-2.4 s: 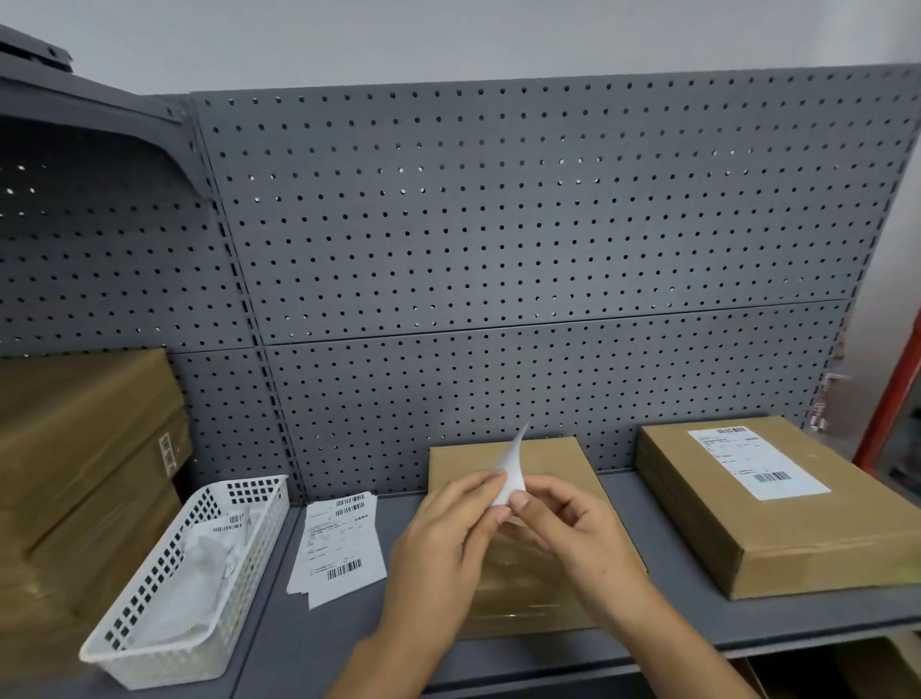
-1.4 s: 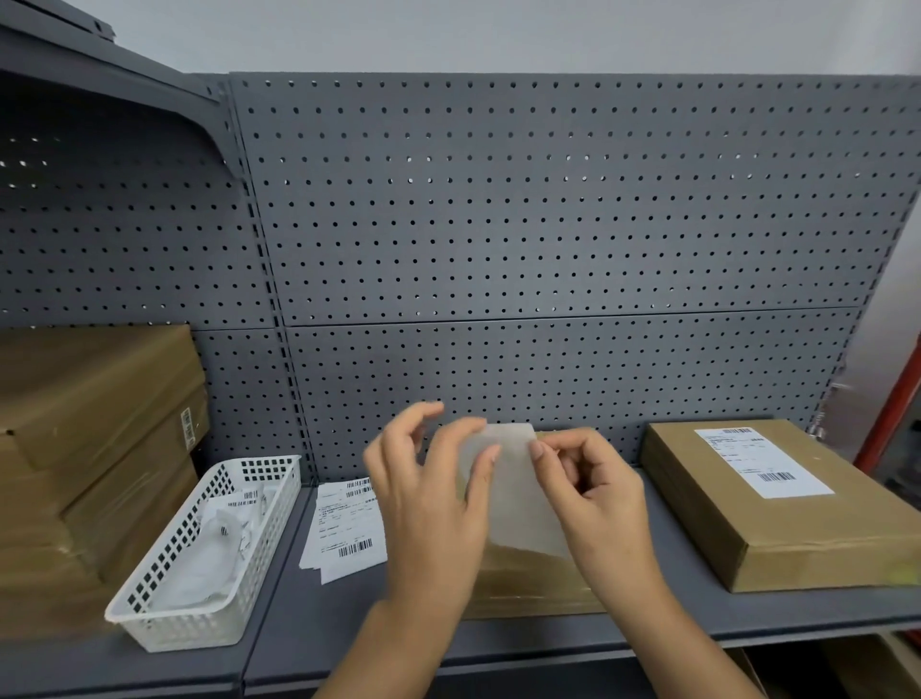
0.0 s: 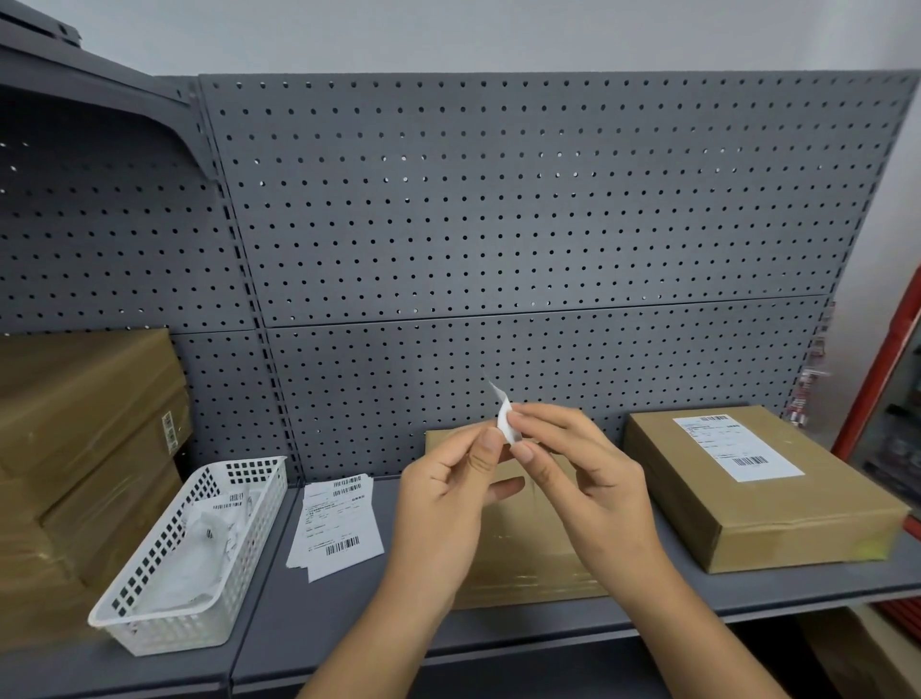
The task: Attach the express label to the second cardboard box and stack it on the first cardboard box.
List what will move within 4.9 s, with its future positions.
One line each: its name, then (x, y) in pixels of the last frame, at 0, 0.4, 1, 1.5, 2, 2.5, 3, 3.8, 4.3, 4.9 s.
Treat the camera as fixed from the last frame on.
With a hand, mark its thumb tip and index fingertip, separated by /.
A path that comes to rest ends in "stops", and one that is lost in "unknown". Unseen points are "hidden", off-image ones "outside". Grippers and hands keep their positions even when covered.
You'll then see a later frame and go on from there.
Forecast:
white express label: (507, 422) (508, 423) (518, 426) (512, 414) (509, 415) (508, 419) (510, 425) (530, 437) stops
left hand: (490, 433)/(518, 425) (492, 435)/(520, 423) (503, 434)/(529, 424) (505, 436)/(526, 423) (506, 437)/(522, 421) (504, 442)/(518, 425) (507, 446)/(523, 431) (513, 455)/(545, 442) (517, 454)/(547, 445) (508, 451)/(541, 450)
right hand: (524, 451)/(510, 422) (528, 454)/(514, 425) (534, 441)/(523, 424) (527, 439)/(518, 431) (527, 437)/(518, 432) (527, 447)/(519, 429) (531, 445)/(518, 441) (541, 456)/(532, 447) (549, 462)/(537, 450) (532, 463)/(531, 453)

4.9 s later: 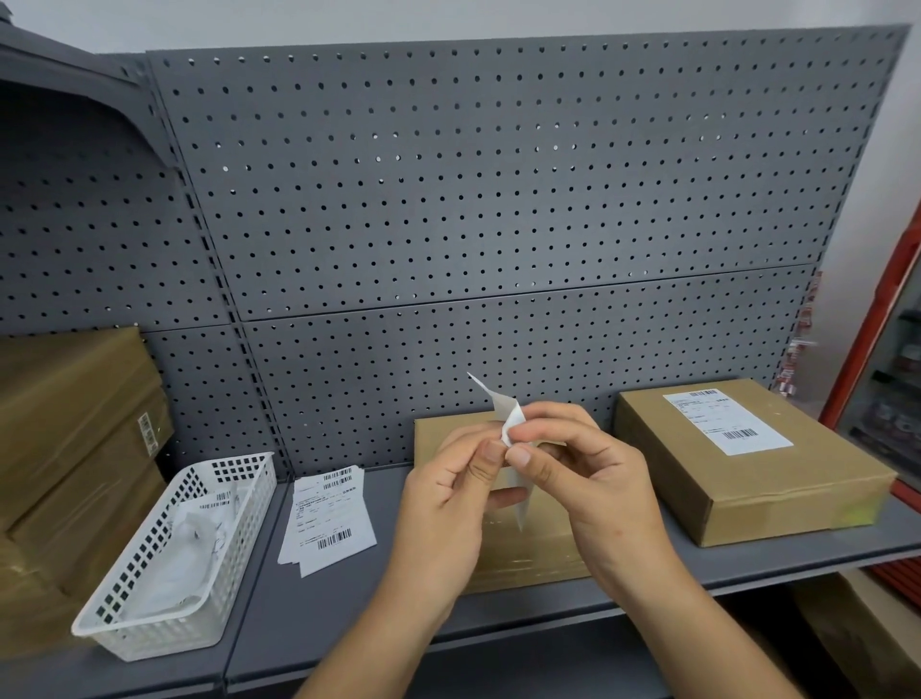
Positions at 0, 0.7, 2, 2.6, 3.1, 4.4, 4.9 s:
white express label: (514, 424) (515, 417) (522, 416) (521, 422) (517, 420) (509, 474) (520, 467)
label backing paper: hidden hidden hidden hidden hidden (475, 485) (457, 474)
left hand: (492, 438)/(527, 435) (499, 439)/(531, 431) (510, 442)/(536, 428) (509, 442)/(535, 433) (509, 446)/(514, 451) (497, 449)/(482, 437) (431, 459)/(462, 452)
right hand: (517, 449)/(516, 439) (526, 446)/(519, 436) (534, 439)/(523, 439) (539, 443)/(527, 448) (528, 443)/(523, 448) (512, 448)/(509, 441) (551, 438)/(544, 452)

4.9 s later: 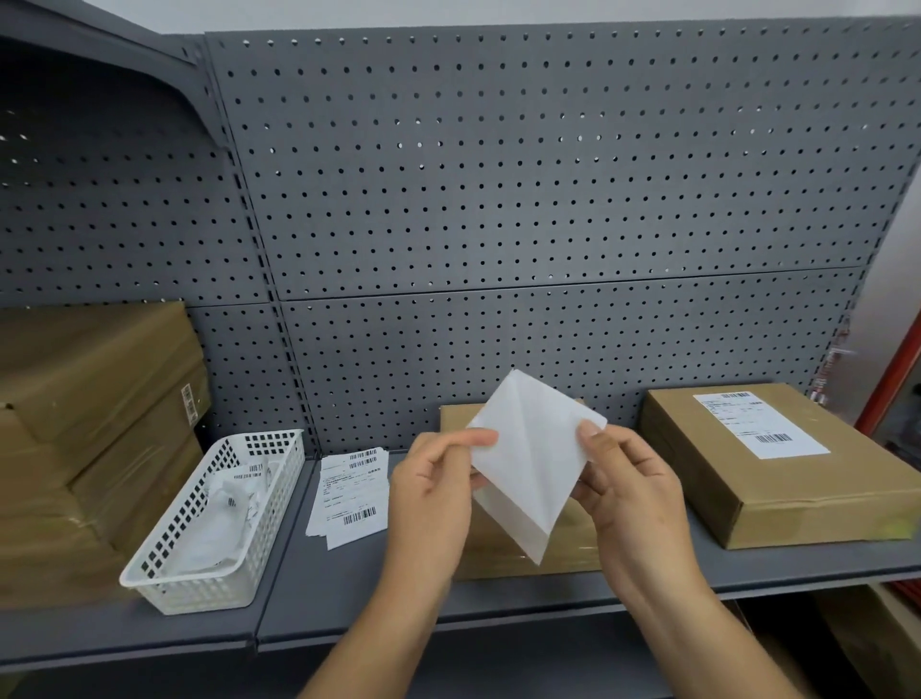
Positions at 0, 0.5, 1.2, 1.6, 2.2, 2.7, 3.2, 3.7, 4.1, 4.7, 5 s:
white express label: (553, 454) (550, 443) (515, 456) (516, 457) (523, 424) (494, 482) (511, 477) (538, 452) (533, 434) (528, 445) (526, 445)
label backing paper: (499, 454) (412, 470) (182, 508) (231, 512) (186, 502) stops
left hand: (464, 442)/(495, 436) (379, 452)/(383, 427) (247, 501)/(264, 492) (245, 506)/(247, 522) (388, 443)/(405, 440) (469, 461)/(480, 455) (481, 452)/(480, 444) (500, 461)/(476, 407) (493, 437)/(502, 433) (503, 452)/(506, 441) (510, 467)/(506, 443)
right hand: (586, 427)/(579, 441) (613, 416)/(603, 429) (573, 430)/(565, 441) (569, 431)/(561, 442) (564, 417)/(552, 416) (543, 520)/(541, 484) (564, 478)/(579, 438) (581, 457)/(569, 443) (564, 449)/(559, 412) (554, 460)/(550, 419) (554, 463)/(550, 421)

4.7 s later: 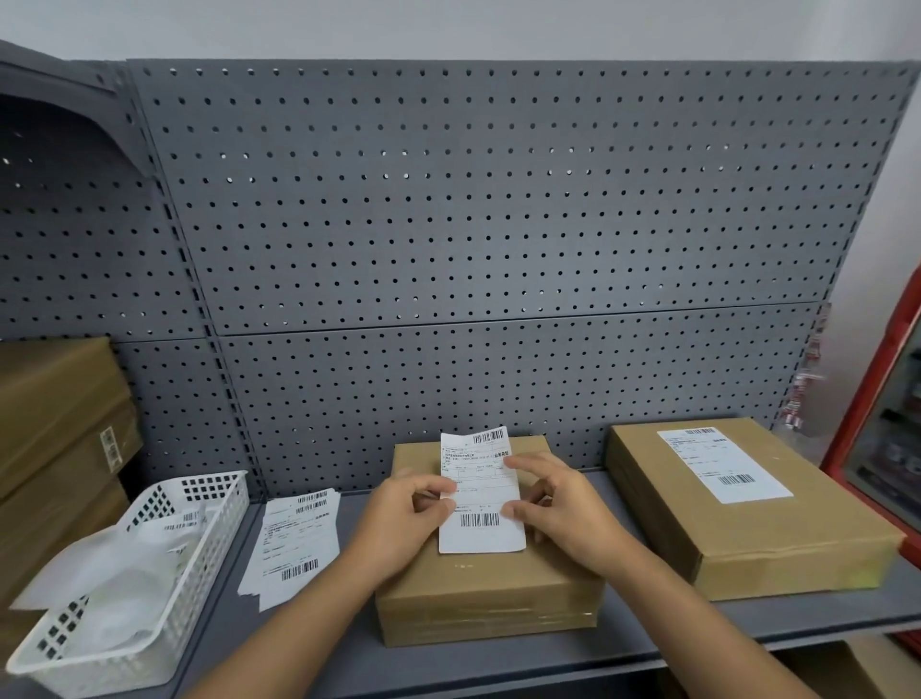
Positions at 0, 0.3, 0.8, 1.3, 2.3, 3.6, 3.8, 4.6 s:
left hand: (451, 501)/(455, 488) (458, 518)/(455, 489) (459, 532)/(451, 492) (459, 535)/(446, 491) (459, 497)/(452, 477) (444, 474)/(422, 443) (464, 458)/(426, 459) (447, 445)/(416, 441)
right hand: (507, 508)/(503, 462) (507, 511)/(505, 464) (495, 534)/(500, 465) (507, 546)/(496, 470) (478, 508)/(496, 461) (513, 482)/(513, 466) (480, 456)/(520, 451) (511, 448)/(521, 454)

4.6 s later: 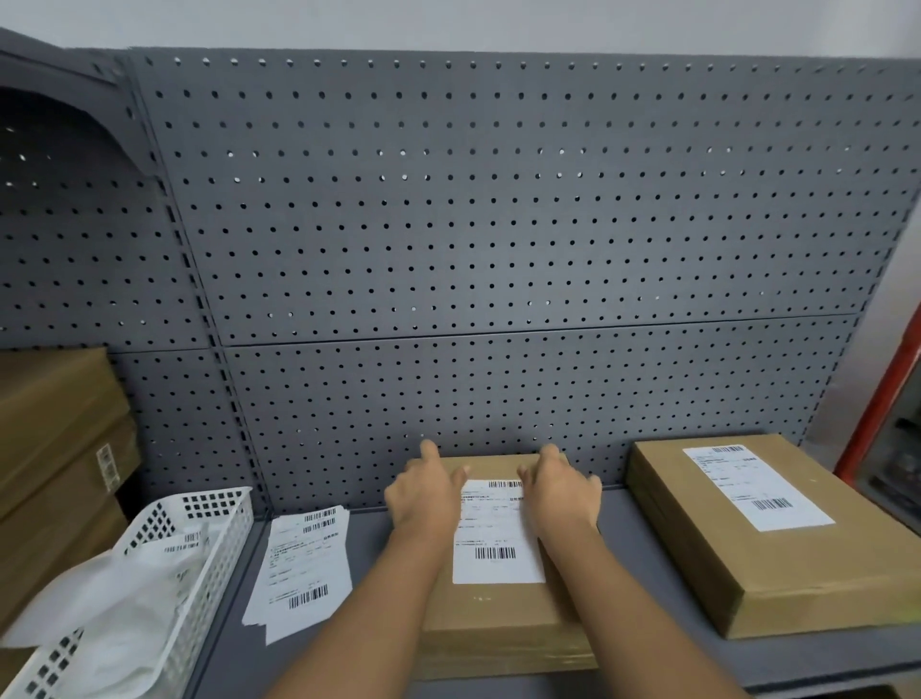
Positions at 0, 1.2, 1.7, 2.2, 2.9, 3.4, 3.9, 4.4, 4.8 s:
white express label: (495, 530) (491, 519) (493, 528) (495, 536) (504, 514) (689, 430) (803, 428) (780, 444) (779, 440)
taped cardboard box: (502, 568) (502, 568) (502, 568) (502, 568) (510, 551) (687, 471) (795, 471) (779, 484) (774, 479)
left hand: (465, 462)/(431, 457) (483, 565)/(484, 538) (486, 577)/(491, 540) (424, 540)/(435, 517) (423, 562)/(435, 528) (619, 483)/(602, 450) (767, 469)/(697, 439) (737, 471)/(672, 454) (703, 444)/(669, 432)
right hand: (531, 465)/(542, 472) (521, 555)/(504, 533) (542, 586)/(515, 551) (602, 576)/(587, 556) (616, 567)/(601, 555) (855, 476)/(835, 480) outside outside/(909, 480) outside

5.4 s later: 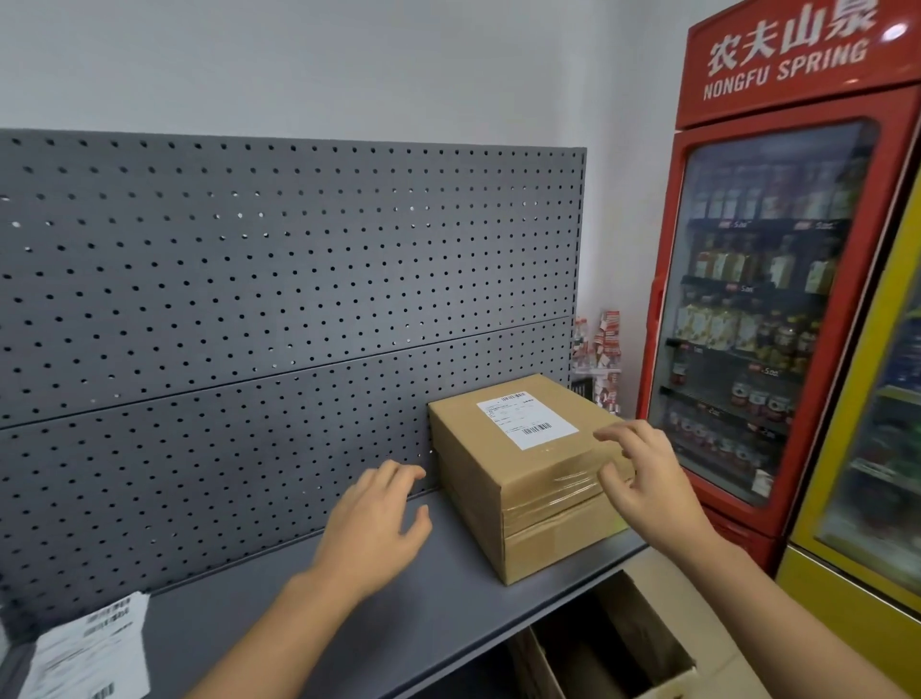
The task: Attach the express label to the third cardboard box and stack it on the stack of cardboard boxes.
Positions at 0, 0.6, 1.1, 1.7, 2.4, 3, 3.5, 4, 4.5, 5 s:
plain cardboard box: outside outside outside outside outside outside (282, 547) (316, 586) stops
left hand: (426, 499)/(424, 471) (112, 618)/(122, 566) outside outside outside outside (184, 593)/(144, 596) (241, 629)/(202, 636) (138, 672)/(147, 645) (109, 697)/outside
right hand: (606, 463)/(594, 439) (322, 514)/(313, 482) outside outside outside (144, 490)/(137, 481) (390, 518)/(356, 504) (411, 547)/(381, 548) (342, 556)/(331, 536) (292, 590)/(292, 591)

